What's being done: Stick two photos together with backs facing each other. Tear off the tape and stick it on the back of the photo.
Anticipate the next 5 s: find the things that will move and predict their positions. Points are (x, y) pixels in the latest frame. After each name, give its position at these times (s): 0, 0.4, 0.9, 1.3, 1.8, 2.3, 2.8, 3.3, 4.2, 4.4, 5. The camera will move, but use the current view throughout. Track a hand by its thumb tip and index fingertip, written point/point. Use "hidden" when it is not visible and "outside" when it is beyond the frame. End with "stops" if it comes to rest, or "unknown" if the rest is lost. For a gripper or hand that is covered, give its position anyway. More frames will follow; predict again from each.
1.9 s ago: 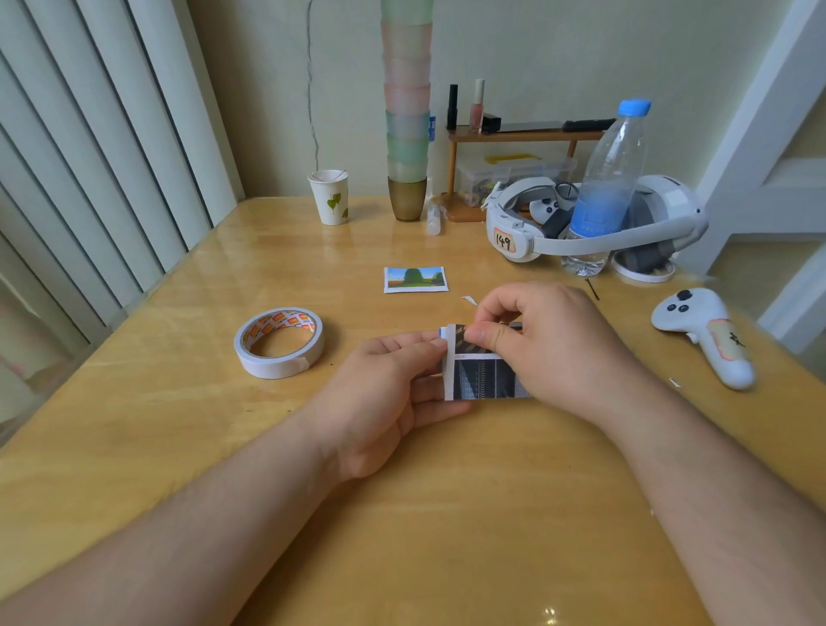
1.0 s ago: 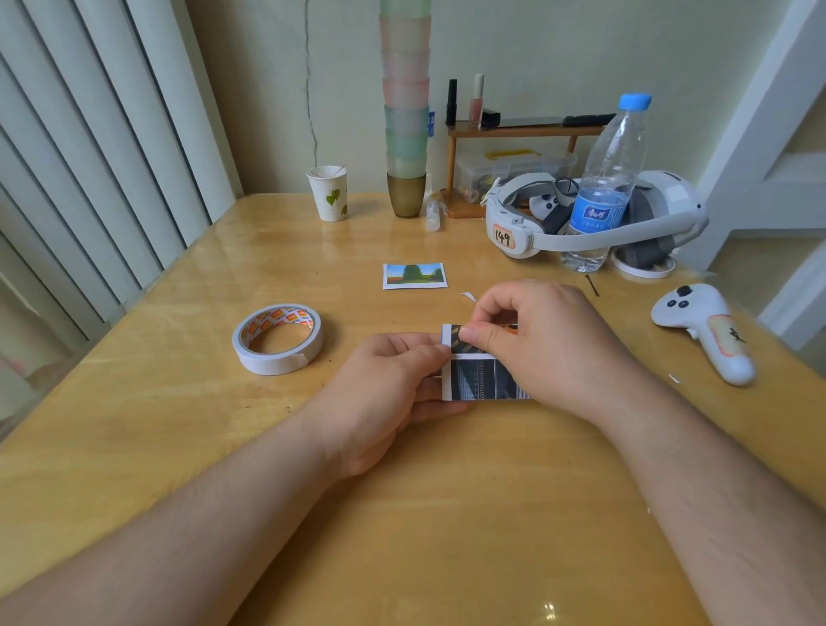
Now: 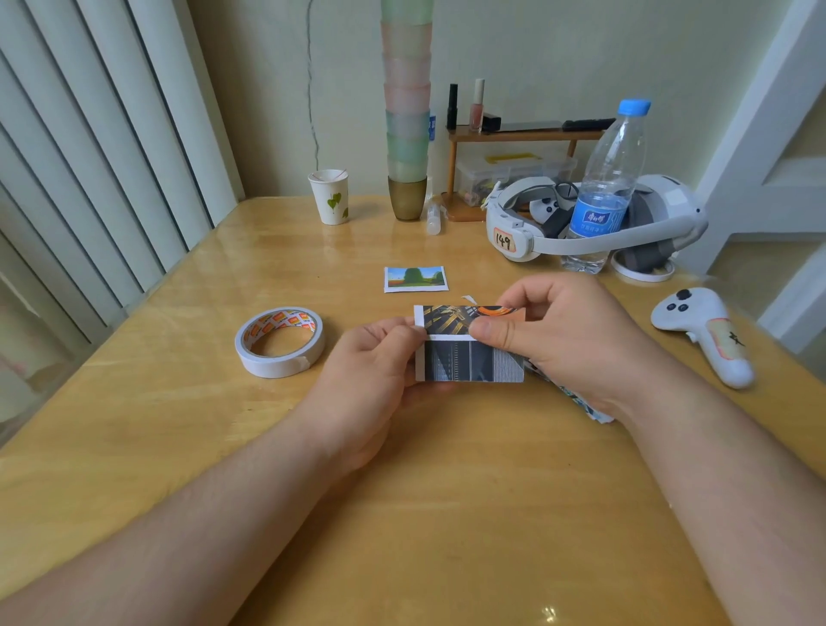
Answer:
dark gray and orange photo pair: (470, 343) (462, 329) (450, 338) (448, 340) (446, 347) (441, 322) (440, 314) (439, 306) (407, 253) (407, 271) (407, 274)
left hand: (420, 329)/(458, 334) (414, 320)/(455, 324) (444, 335)/(452, 315) (441, 331)/(457, 324) (433, 315)/(448, 324) (425, 318)/(439, 310) (420, 323)/(424, 336) (407, 324)/(407, 319) (379, 251)/(371, 272) (378, 270)/(368, 283) (325, 323)/(328, 310)
right hand: (465, 328)/(484, 324) (465, 324)/(486, 309) (455, 332)/(470, 280) (455, 302)/(450, 320) (435, 310)/(437, 335) (448, 310)/(447, 325) (456, 312)/(456, 326) (468, 309)/(467, 326) (431, 245)/(454, 259) (426, 266)/(448, 279) (422, 308)/(426, 322)

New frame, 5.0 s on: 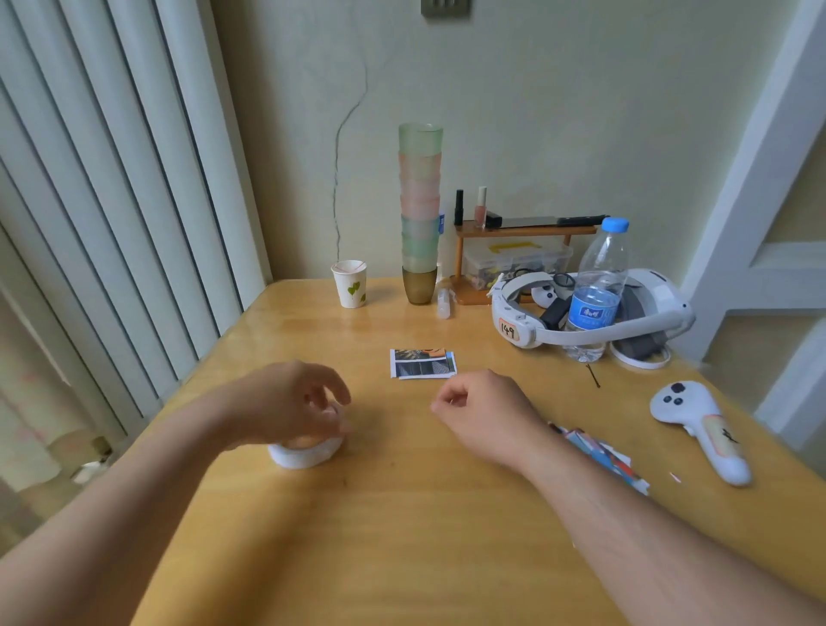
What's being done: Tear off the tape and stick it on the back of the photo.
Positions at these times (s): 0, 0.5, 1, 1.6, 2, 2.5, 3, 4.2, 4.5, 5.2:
roll of white double-sided tape: (307, 439) (394, 437) (390, 435) (392, 444) (386, 449) (384, 453) (382, 458) (334, 471) stops
small white piece of tape: hidden hidden hidden hidden hidden hidden hidden (448, 378) (435, 381) (431, 397)
left hand: (348, 419)/(350, 405) (418, 453)/(412, 397) (417, 452)/(398, 405) (414, 438)/(412, 430) (408, 438)/(410, 437) (407, 425)/(405, 438) (383, 400)/(380, 410) (447, 388)/(460, 386) (431, 387)/(445, 386) (418, 398)/(442, 404)
right hand: (435, 402)/(438, 415) (418, 430)/(412, 397) (429, 430)/(423, 418) (426, 433)/(424, 438) (424, 434)/(418, 419) (422, 419)/(422, 425) (430, 406)/(423, 410) (452, 385)/(448, 374) (441, 391)/(439, 380) (441, 392)/(430, 398)

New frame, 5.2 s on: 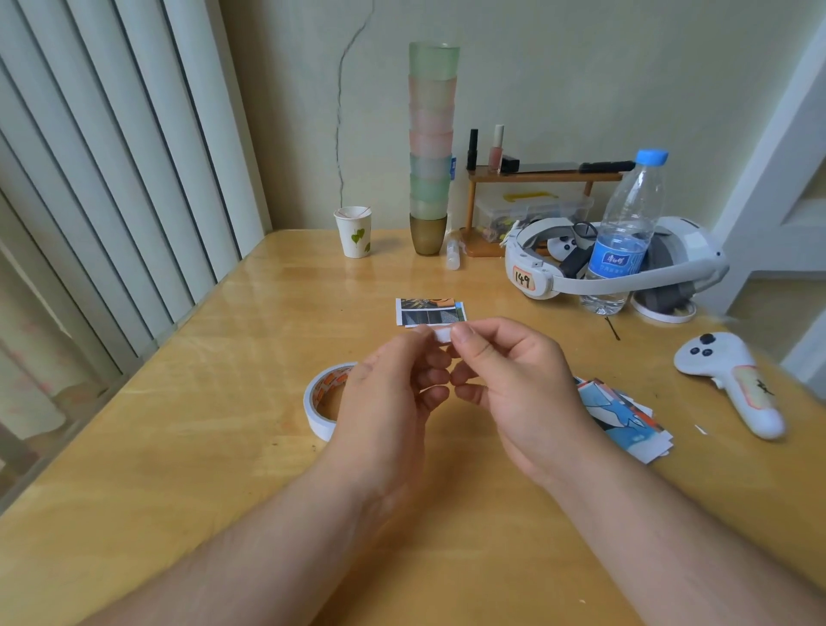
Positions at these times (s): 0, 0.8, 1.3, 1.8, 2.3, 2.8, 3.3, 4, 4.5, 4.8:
small white piece of tape: (443, 334) (459, 335) (460, 337) (461, 338) (460, 332) (467, 334) (454, 348) (511, 376) (523, 378) (514, 372)
blue and white cartoon photo: (619, 418) (619, 418) (619, 418) (619, 418) (619, 418) (619, 418) (619, 418) (619, 418) (658, 437) (672, 438)
left hand: (428, 335)/(455, 341) (380, 329)/(466, 336) (410, 336)/(478, 341) (385, 329)/(467, 344) (389, 318)/(461, 341) (380, 318)/(463, 338) (404, 335)/(456, 354) (470, 350)/(515, 382) (482, 359)/(524, 387) (474, 351)/(516, 376)
right hand: (453, 329)/(442, 336) (477, 336)/(468, 332) (474, 344)/(467, 352) (469, 345)/(468, 352) (464, 340)/(462, 346) (471, 334)/(469, 355) (503, 359)/(503, 372) (578, 344)/(559, 342) (584, 407)/(595, 391) (602, 379)/(608, 375)

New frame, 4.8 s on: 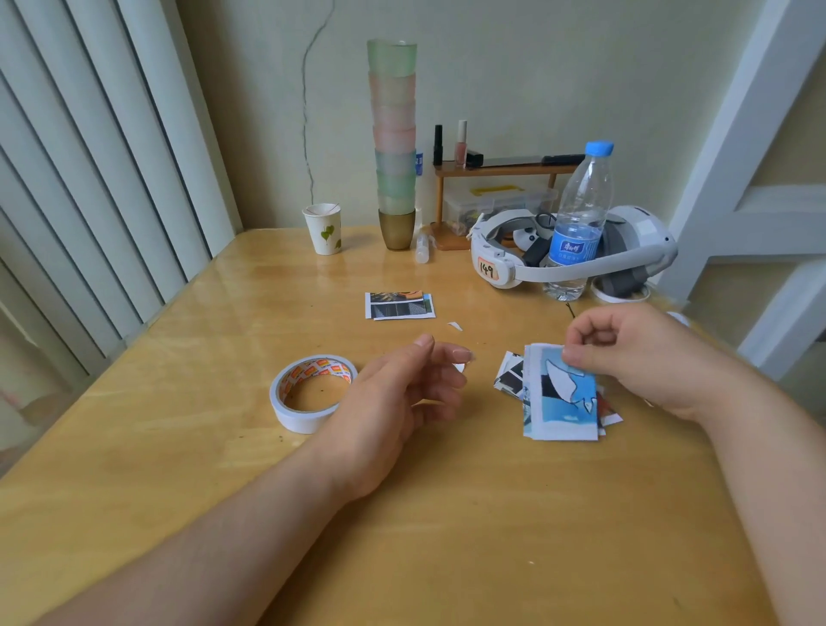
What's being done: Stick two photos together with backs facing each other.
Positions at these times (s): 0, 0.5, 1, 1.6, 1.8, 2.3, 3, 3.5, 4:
small white piece of tape: (467, 355) (443, 337) (431, 320) (461, 356) (460, 357) (458, 354) (462, 323) hidden hidden
blue and white cartoon photo: (565, 392) (557, 402) (434, 358) (452, 362) (450, 363) (454, 358) (455, 339) (468, 325) (455, 322)
left hand: (428, 336)/(470, 359) (411, 332)/(445, 343) (398, 388)/(433, 336) (435, 392)/(449, 349) (437, 395)/(449, 343) (439, 391)/(448, 347) (434, 368)/(446, 308) (437, 393)/(442, 291) (405, 384)/(380, 283)
right hand: (555, 359)/(559, 355) (535, 368)/(543, 376) (476, 329)/(466, 328) (461, 331)/(457, 333) (460, 332)/(456, 336) (459, 333)/(445, 333) (465, 323)/(449, 304) (474, 311)/(452, 297) (472, 315)/(471, 298)

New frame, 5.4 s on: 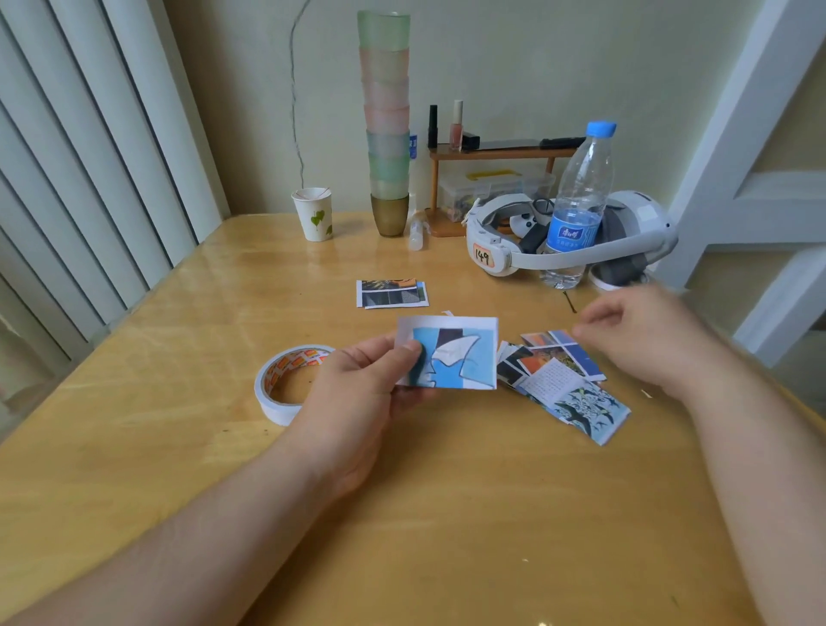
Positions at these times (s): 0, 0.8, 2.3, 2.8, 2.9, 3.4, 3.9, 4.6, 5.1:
blue and white cartoon photo: (447, 352) (443, 356) (436, 348) (438, 347) (438, 348) (439, 357) (437, 367) (429, 374) (428, 360)
photo with swallows and text: (576, 401) (590, 368) (449, 356) (449, 357) (447, 360) (445, 353) (449, 351) (451, 350) (447, 381)
left hand: (416, 346)/(438, 344) (404, 341)/(425, 347) (402, 334)/(412, 345) (402, 338)/(405, 354) (406, 339)/(407, 356) (397, 349)/(401, 317) (388, 326)/(418, 325) (400, 341)/(412, 355) (389, 337)/(400, 350)
right hand: (565, 331)/(576, 328) (567, 335)/(544, 332) (465, 344)/(473, 331) (464, 331)/(461, 342) (464, 334)/(462, 345) (462, 332)/(465, 344) (470, 333)/(468, 343) (471, 329)/(472, 340) (457, 367)/(452, 359)

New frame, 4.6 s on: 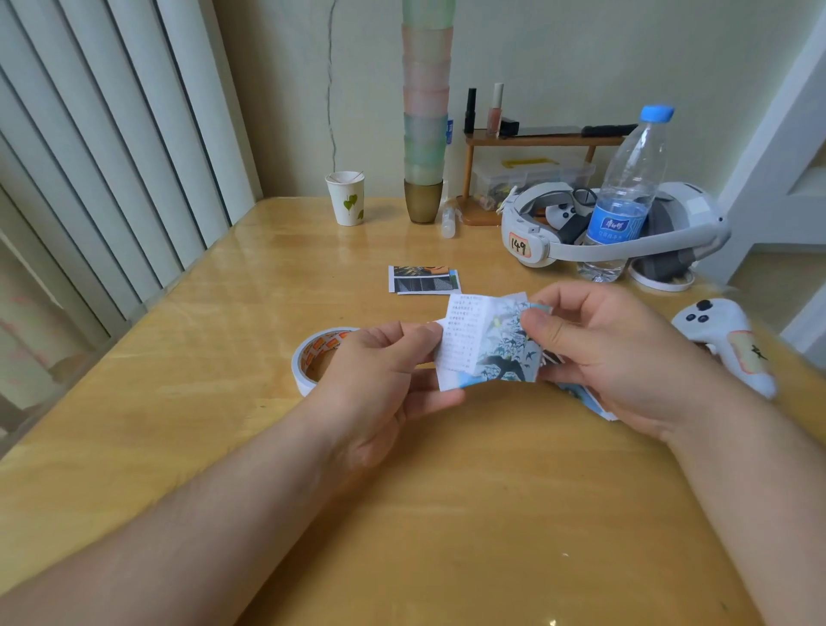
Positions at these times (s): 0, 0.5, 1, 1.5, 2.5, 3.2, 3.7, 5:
photo with swallows and text: (493, 338) (492, 369) (506, 362) (515, 365) (518, 363) (506, 352) (497, 340) (494, 342)
left hand: (441, 327)/(452, 341) (430, 322)/(440, 335) (452, 349)/(476, 343) (447, 356)/(481, 337) (457, 363)/(489, 339) (458, 346)/(472, 328) (447, 338)/(460, 323) (447, 338)/(459, 321)
right hand: (517, 317)/(516, 328) (505, 354)/(500, 346) (496, 345)/(503, 348) (506, 344)/(509, 352) (507, 341)/(513, 349) (498, 334)/(527, 338) (512, 311)/(538, 311) (481, 340)/(489, 304)

